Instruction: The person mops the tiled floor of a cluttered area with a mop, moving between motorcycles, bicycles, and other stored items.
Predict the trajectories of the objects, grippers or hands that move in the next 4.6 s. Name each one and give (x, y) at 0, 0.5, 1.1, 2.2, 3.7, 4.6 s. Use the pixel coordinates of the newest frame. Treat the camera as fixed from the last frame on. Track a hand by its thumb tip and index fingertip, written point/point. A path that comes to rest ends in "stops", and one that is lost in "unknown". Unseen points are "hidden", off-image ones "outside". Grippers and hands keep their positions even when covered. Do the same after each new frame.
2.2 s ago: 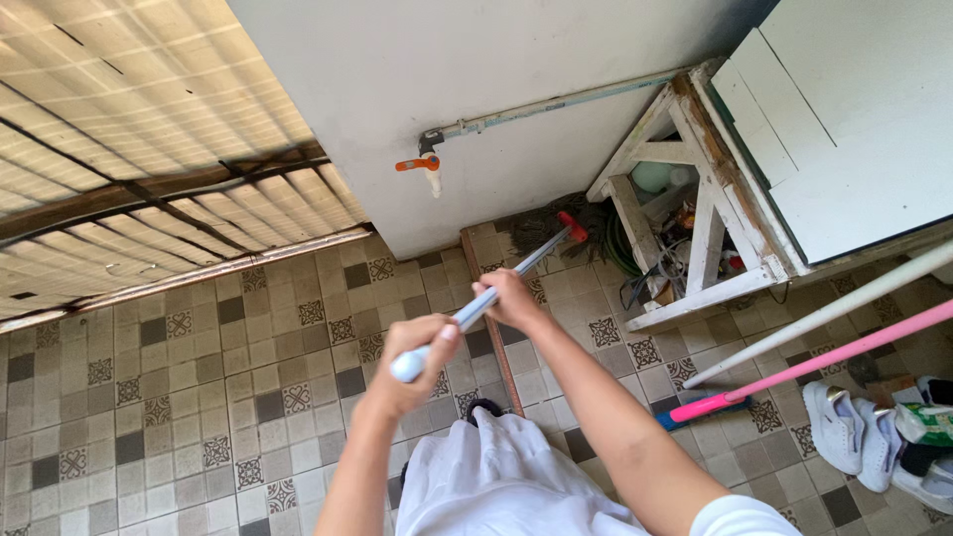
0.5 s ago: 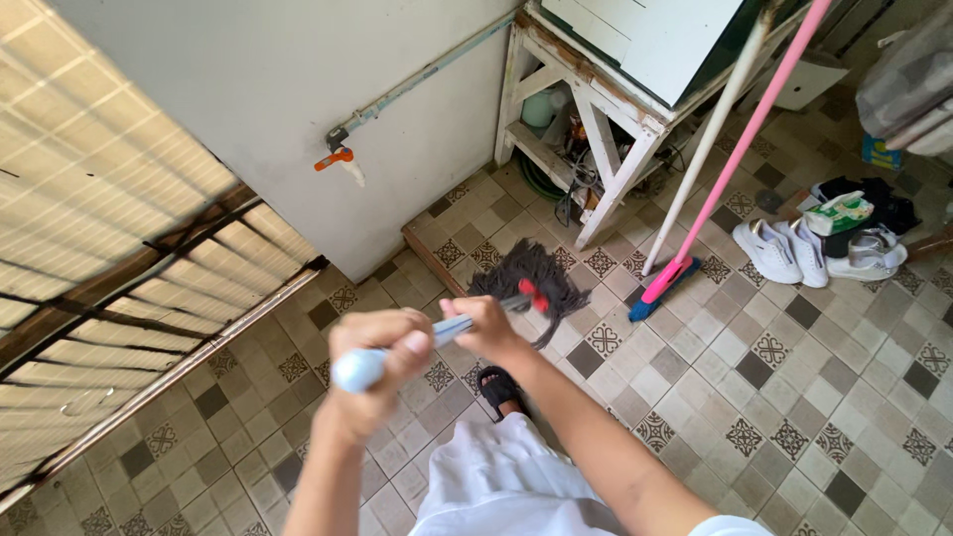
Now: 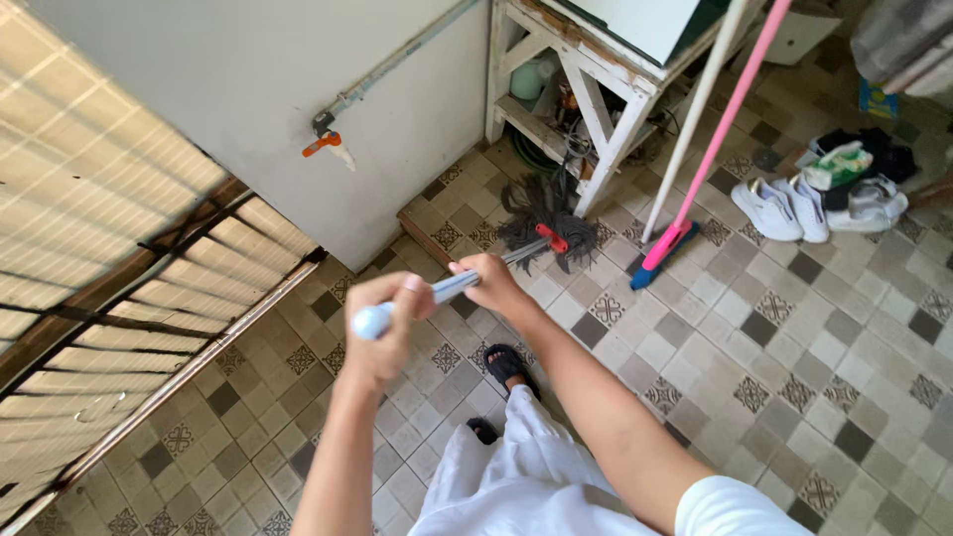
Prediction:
string mop with pale blue handle: (499, 264) (535, 347) (613, 301) (797, 378) (771, 200) (782, 129)
pink broom with blue bristles: (721, 134) (721, 134) (721, 134) (721, 134) (643, 47) (588, 149)
left hand: (422, 280)/(425, 310) (425, 276)/(414, 318) (620, 387)/(593, 389) (837, 511)/(821, 506) (816, 264)/(793, 260) (809, 204)/(802, 203)
right hand: (450, 265)/(466, 279) (474, 303)/(484, 324) (561, 290)/(572, 309) (699, 367)/(710, 378) (713, 223)/(717, 221) (723, 191)/(731, 188)

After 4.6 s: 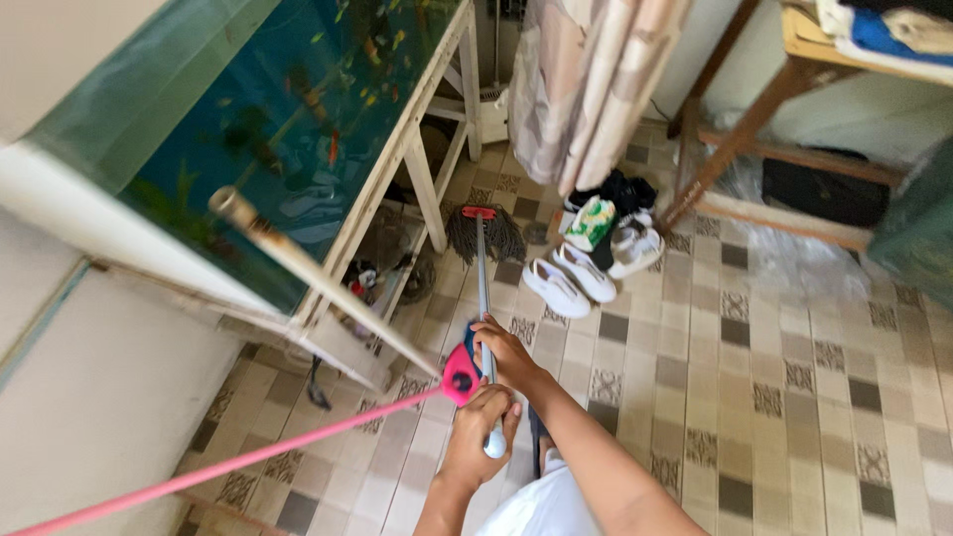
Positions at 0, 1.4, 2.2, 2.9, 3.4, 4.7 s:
string mop with pale blue handle: (482, 298) (431, 382) (482, 258) (543, 195) (502, 216) outside
left hand: (515, 407)/(507, 411) (405, 489)/(388, 511) (470, 329)/(474, 338) (547, 202)/(543, 209) (471, 277)/(470, 285) outside
right hand: (477, 355)/(481, 351) (396, 416)/(404, 420) (456, 318)/(466, 304) (539, 216)/(541, 202) (473, 270)/(475, 263) (480, 488)/(493, 490)

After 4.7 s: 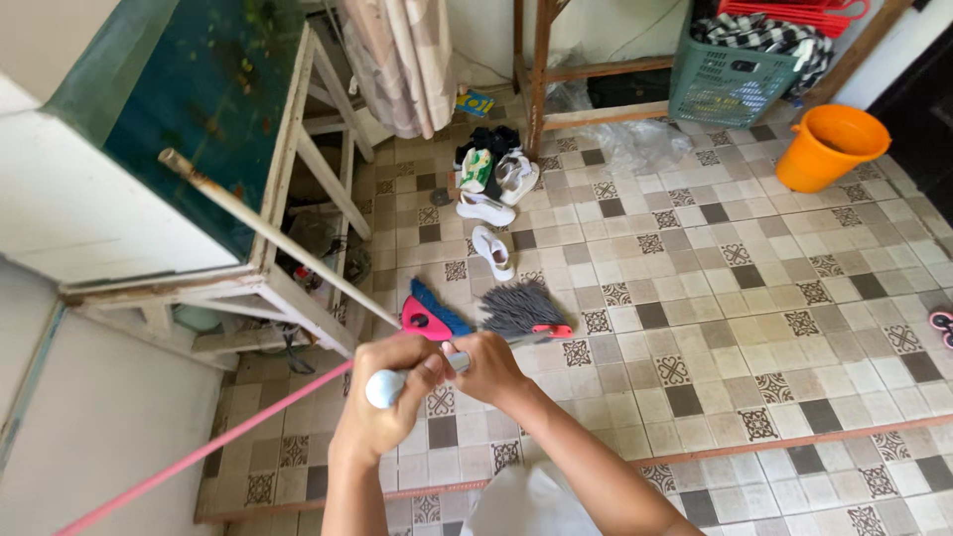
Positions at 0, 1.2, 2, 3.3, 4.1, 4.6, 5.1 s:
string mop with pale blue handle: (494, 350) (599, 234) (836, 386) outside outside outside outside
left hand: (434, 361)/(438, 370) (588, 276)/(589, 274) (752, 355)/(749, 364) outside outside outside unknown
right hand: (442, 366)/(453, 365) (550, 265)/(557, 273) (732, 376)/(742, 362) outside outside outside outside

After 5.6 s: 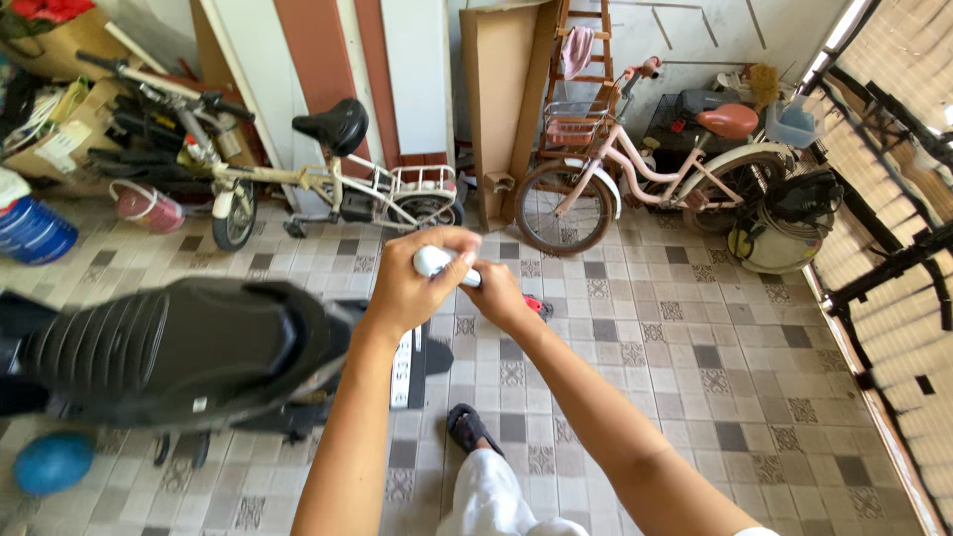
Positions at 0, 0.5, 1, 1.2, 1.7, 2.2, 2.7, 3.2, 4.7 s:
string mop with pale blue handle: (491, 287) (480, 136) (447, 114) (426, 99) (415, 125) (463, 90) (577, 97) (608, 159) (367, 361)
left hand: (466, 258)/(470, 246) (394, 113)/(379, 78) (365, 107)/(338, 87) (353, 108)/(322, 87) (364, 73)/(334, 53) (470, 9)/outside outside (552, 99)/(562, 103) (393, 329)/(393, 311)
right hand: (459, 283)/(461, 272) (456, 98)/(474, 113) (432, 89)/(435, 84) (408, 64)/(412, 60) (396, 104)/(395, 93) (442, 118)/(440, 100) (535, 110)/(544, 114) (554, 178)/(558, 177) (387, 404)/(375, 404)

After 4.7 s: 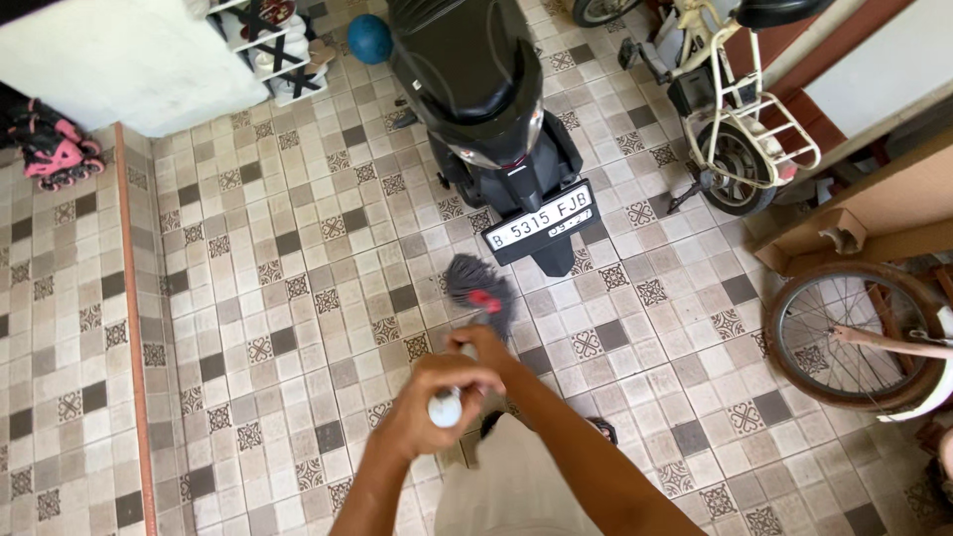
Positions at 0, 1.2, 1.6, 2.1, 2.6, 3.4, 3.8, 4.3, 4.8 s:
string mop with pale blue handle: (471, 345) (334, 289) (334, 261) (326, 145) (331, 81) (286, 24) (307, 17) outside outside
blue ball: (369, 39) (369, 39) (369, 39) (369, 39) (369, 39) (369, 39) outside outside outside
left hand: (479, 391)/(496, 387) (308, 344)/(322, 333) (301, 282)/(309, 275) (308, 163)/(315, 158) (329, 90)/(331, 82) (277, 41)/(279, 36) (308, 35)/(308, 29) (331, 26)/(331, 19) (335, 30)/(334, 23)
right hand: (453, 363)/(453, 349) (328, 326)/(342, 322) (331, 286)/(348, 289) (334, 190)/(346, 192) (349, 146)/(352, 144) (302, 90)/(304, 80) (324, 70)/(323, 56) (347, 61)/(340, 53) (346, 54)/(341, 47)

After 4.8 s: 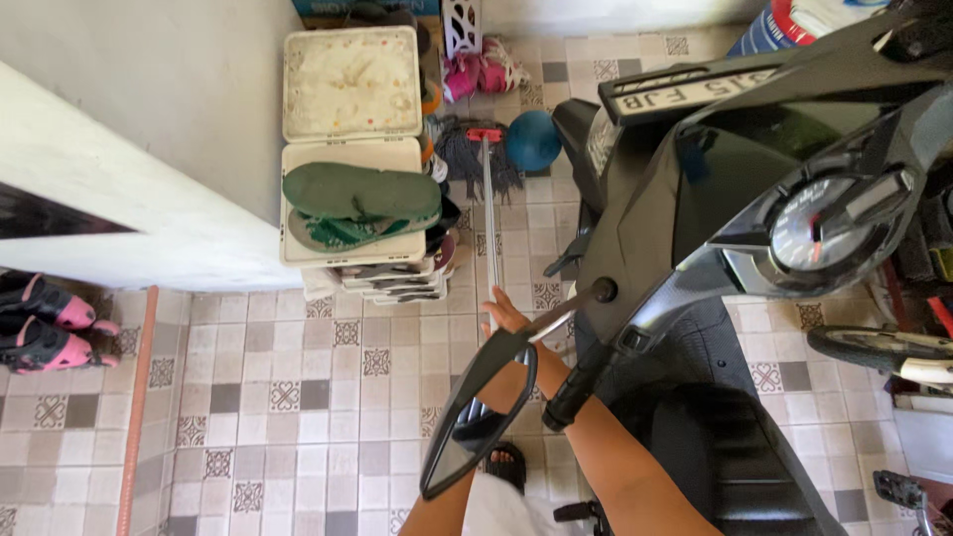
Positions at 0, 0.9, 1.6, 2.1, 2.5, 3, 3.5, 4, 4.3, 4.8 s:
string mop with pale blue handle: (491, 261) (483, 398) (502, 326) (476, 440) (430, 452) (280, 502) (443, 503) outside outside (409, 509)
left hand: (511, 390)/(513, 381) (487, 535)/outside (511, 432)/(513, 429) outside outside outside outside outside outside outside
right hand: (493, 339)/(487, 324) (469, 464)/(468, 445) (500, 391)/(492, 361) (445, 504)/(448, 490) (409, 463)/(417, 468) (280, 505)/(284, 503) (417, 484)/(425, 482) (273, 526)/(280, 515) outside (383, 494)/(383, 487)

